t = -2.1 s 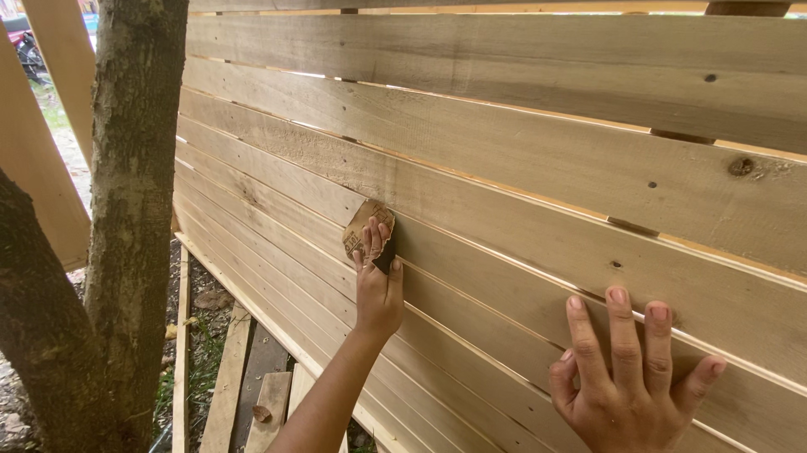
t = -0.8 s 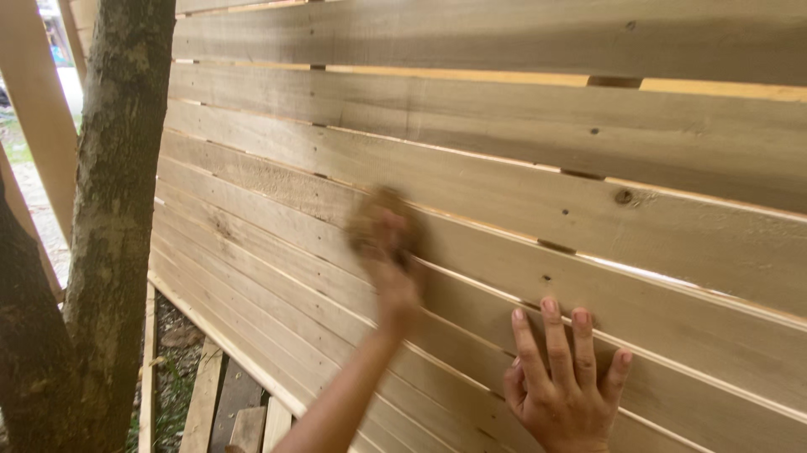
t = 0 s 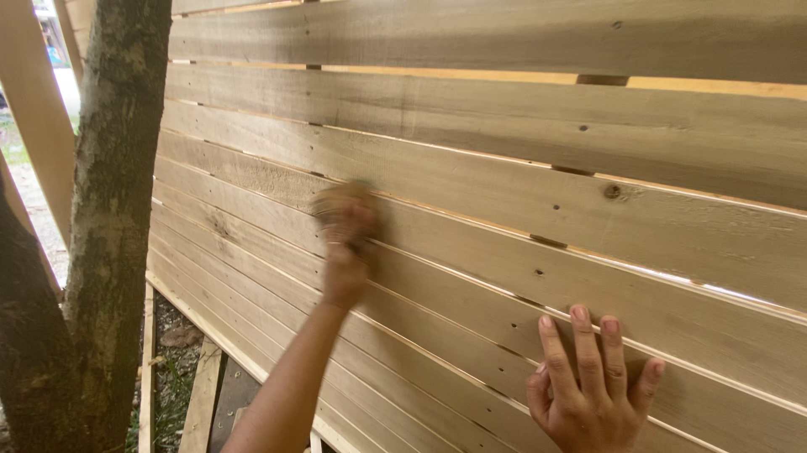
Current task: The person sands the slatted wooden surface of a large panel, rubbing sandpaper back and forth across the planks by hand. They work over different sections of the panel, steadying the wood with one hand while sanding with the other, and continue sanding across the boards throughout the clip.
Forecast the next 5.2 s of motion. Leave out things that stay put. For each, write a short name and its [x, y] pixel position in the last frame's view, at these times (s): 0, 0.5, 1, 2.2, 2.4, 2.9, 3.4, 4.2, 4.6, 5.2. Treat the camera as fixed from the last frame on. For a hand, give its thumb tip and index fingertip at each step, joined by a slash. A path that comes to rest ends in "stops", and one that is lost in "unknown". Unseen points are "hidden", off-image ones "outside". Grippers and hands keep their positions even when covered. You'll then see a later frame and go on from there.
sandpaper sheet, tan and black: [345, 215] [423, 238] [406, 229] [312, 236] [324, 229] [339, 191] [315, 204] [316, 216] [363, 219] [340, 217]
left hand: [366, 234]/[374, 204] [429, 263]/[449, 227] [420, 252]/[423, 211] [331, 235]/[319, 204] [350, 229]/[322, 199] [365, 208]/[343, 179] [343, 206]/[317, 172] [341, 212]/[322, 182] [398, 228]/[380, 187] [373, 219]/[335, 189]
right hand: [549, 367]/[550, 320] [508, 313]/[508, 265] [504, 306]/[498, 257] [510, 301]/[504, 260] [508, 302]/[504, 260] [509, 303]/[506, 262] [505, 302]/[502, 260] [506, 303]/[503, 262] [507, 304]/[508, 261] [509, 294]/[512, 252]

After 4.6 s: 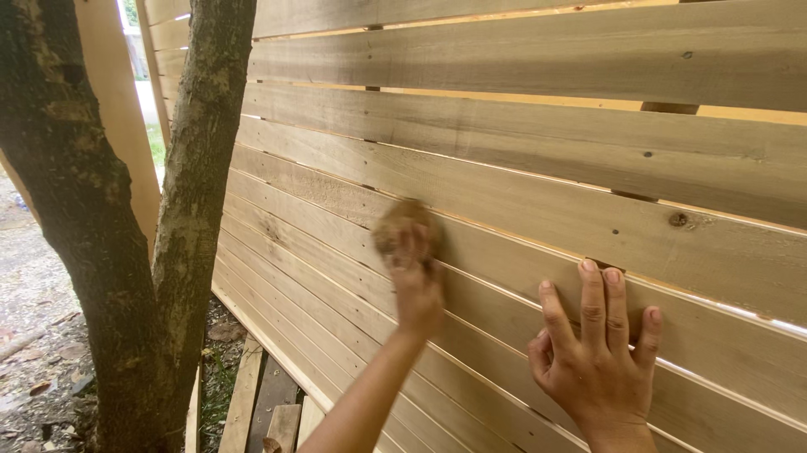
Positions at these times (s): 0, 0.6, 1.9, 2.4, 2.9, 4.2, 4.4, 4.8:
sandpaper sheet, tan and black: [405, 234] [382, 231] [388, 238] [392, 238] [462, 264] [476, 267] [349, 235] [474, 265]
left hand: [439, 245]/[424, 203] [415, 234]/[379, 203] [411, 246]/[397, 208] [419, 256]/[415, 220] [469, 280]/[489, 248] [508, 296]/[529, 266] [379, 222]/[359, 194] [493, 291]/[512, 247]

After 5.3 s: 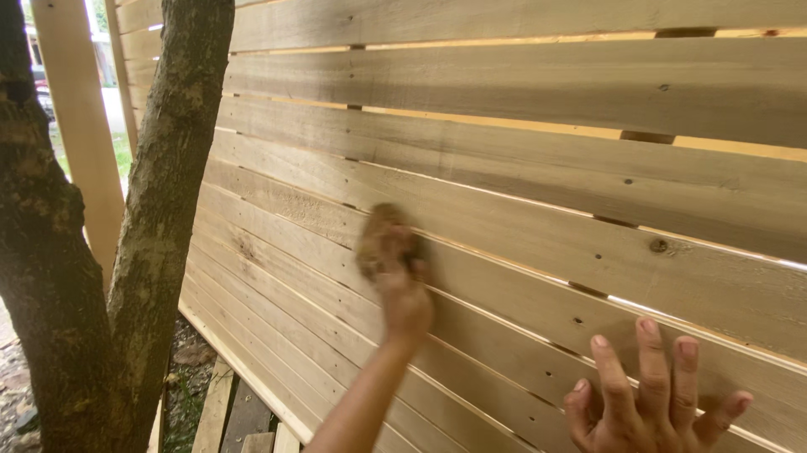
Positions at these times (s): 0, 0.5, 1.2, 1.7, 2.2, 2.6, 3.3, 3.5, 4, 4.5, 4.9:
sandpaper sheet, tan and black: [385, 243] [346, 240] [340, 241] [340, 245] [389, 258] [392, 264] [376, 271] [350, 257] [351, 237] [457, 272] [417, 247]
left hand: [416, 255]/[400, 214] [384, 252]/[374, 213] [368, 240]/[350, 208] [371, 243]/[352, 209] [418, 280]/[422, 242] [425, 277]/[405, 235] [407, 289]/[409, 249] [387, 254]/[364, 219] [382, 247]/[361, 210] [473, 302]/[498, 278] [443, 269]/[441, 228]
right hand: [585, 379]/[602, 336] [589, 382]/[605, 337] [583, 378]/[596, 334] [553, 357]/[561, 306] [559, 358]/[561, 309] [558, 358]/[558, 309] [558, 359]/[556, 311] [555, 356]/[553, 311] [559, 359]/[552, 316] [565, 366]/[559, 321] [566, 367]/[558, 320]

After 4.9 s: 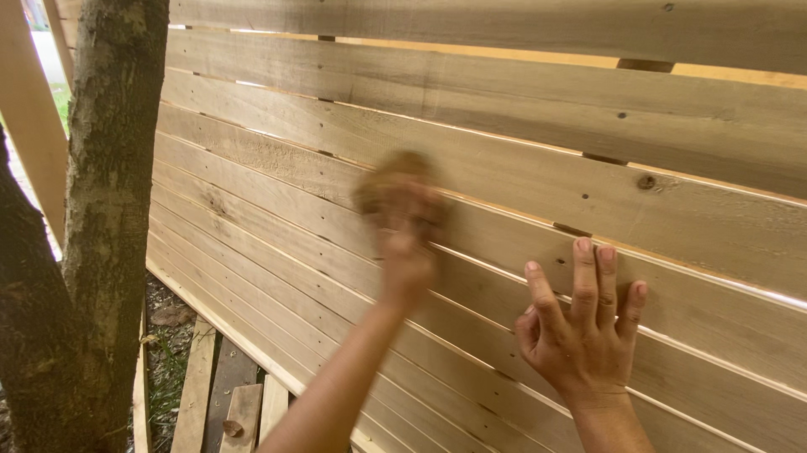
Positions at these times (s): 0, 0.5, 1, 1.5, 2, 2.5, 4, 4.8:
sandpaper sheet, tan and black: [397, 195] [322, 186] [348, 199] [512, 277] [542, 269] [316, 200] [524, 316] [683, 400]
left hand: [423, 218]/[422, 174] [357, 191]/[337, 154] [384, 218]/[380, 179] [507, 309]/[543, 297] [535, 292]/[567, 253] [348, 197]/[323, 168] [529, 335]/[530, 290] [677, 426]/[743, 422]
right hand: [541, 307]/[536, 263] [536, 302]/[533, 263] [564, 317]/[597, 281] [599, 334]/[625, 299] [581, 328]/[613, 287] [573, 329]/[605, 293] [584, 352]/[617, 318] outside

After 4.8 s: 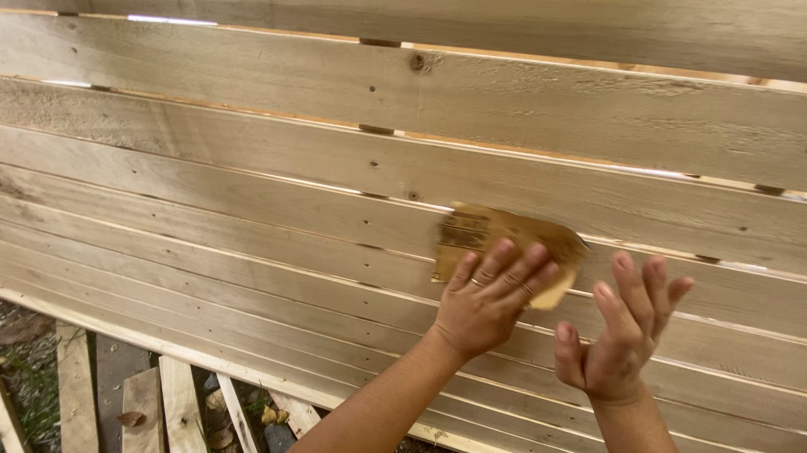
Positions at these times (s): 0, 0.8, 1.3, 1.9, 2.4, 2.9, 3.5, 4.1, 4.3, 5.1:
sandpaper sheet, tan and black: [507, 254] [578, 275] [437, 202] [261, 135] [569, 183] [575, 193] [300, 132] [314, 179] [290, 173] [403, 244]
left hand: [506, 276]/[542, 257] [563, 309]/[615, 297] [478, 240]/[500, 211] [331, 165]/[322, 119] [568, 235]/[609, 195] [578, 241]/[622, 200] [371, 159]/[344, 111] [373, 209]/[371, 171] [354, 197]/[320, 159] [439, 281]/[452, 245]
right hand: [567, 315]/[591, 283] [636, 310]/[679, 260] [621, 319]/[652, 284] [599, 313]/[625, 289] [620, 329]/[651, 297] [569, 310]/[600, 272] [611, 334]/[633, 308] [609, 283]/[651, 229] [601, 280]/[644, 230] [645, 308]/[677, 258]

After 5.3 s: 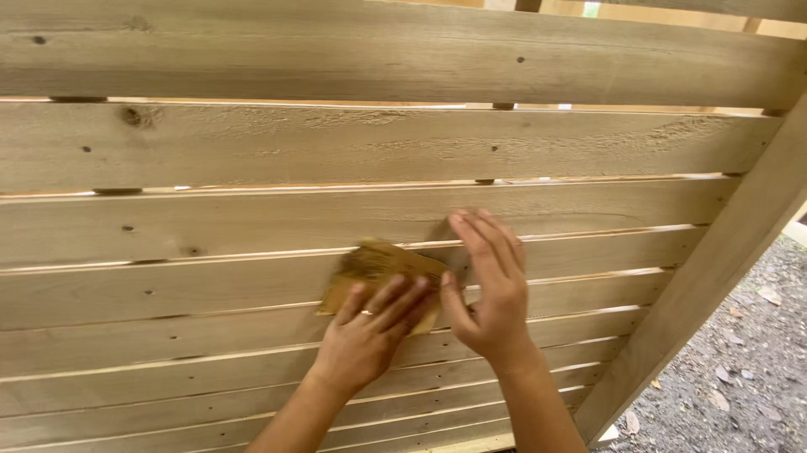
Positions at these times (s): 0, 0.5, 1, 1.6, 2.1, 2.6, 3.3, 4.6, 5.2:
sandpaper sheet, tan and black: [382, 284] [359, 279] [490, 340] [519, 312] [622, 301] [563, 307] [592, 294] [641, 310] [586, 335]
left hand: [381, 317]/[416, 290] [378, 306]/[393, 270] [452, 294]/[468, 290] [379, 335]/[374, 304] [364, 342]/[358, 302] [349, 337]/[340, 293] [365, 324]/[357, 285] [466, 326]/[475, 284] [462, 326]/[479, 288]
right hand: [449, 269]/[454, 220] [478, 275]/[470, 225] [533, 389]/[498, 301] [498, 312]/[519, 275] [579, 300]/[631, 282] [526, 315]/[562, 285] [550, 298]/[600, 273] [591, 305]/[617, 293] [585, 324]/[606, 308]

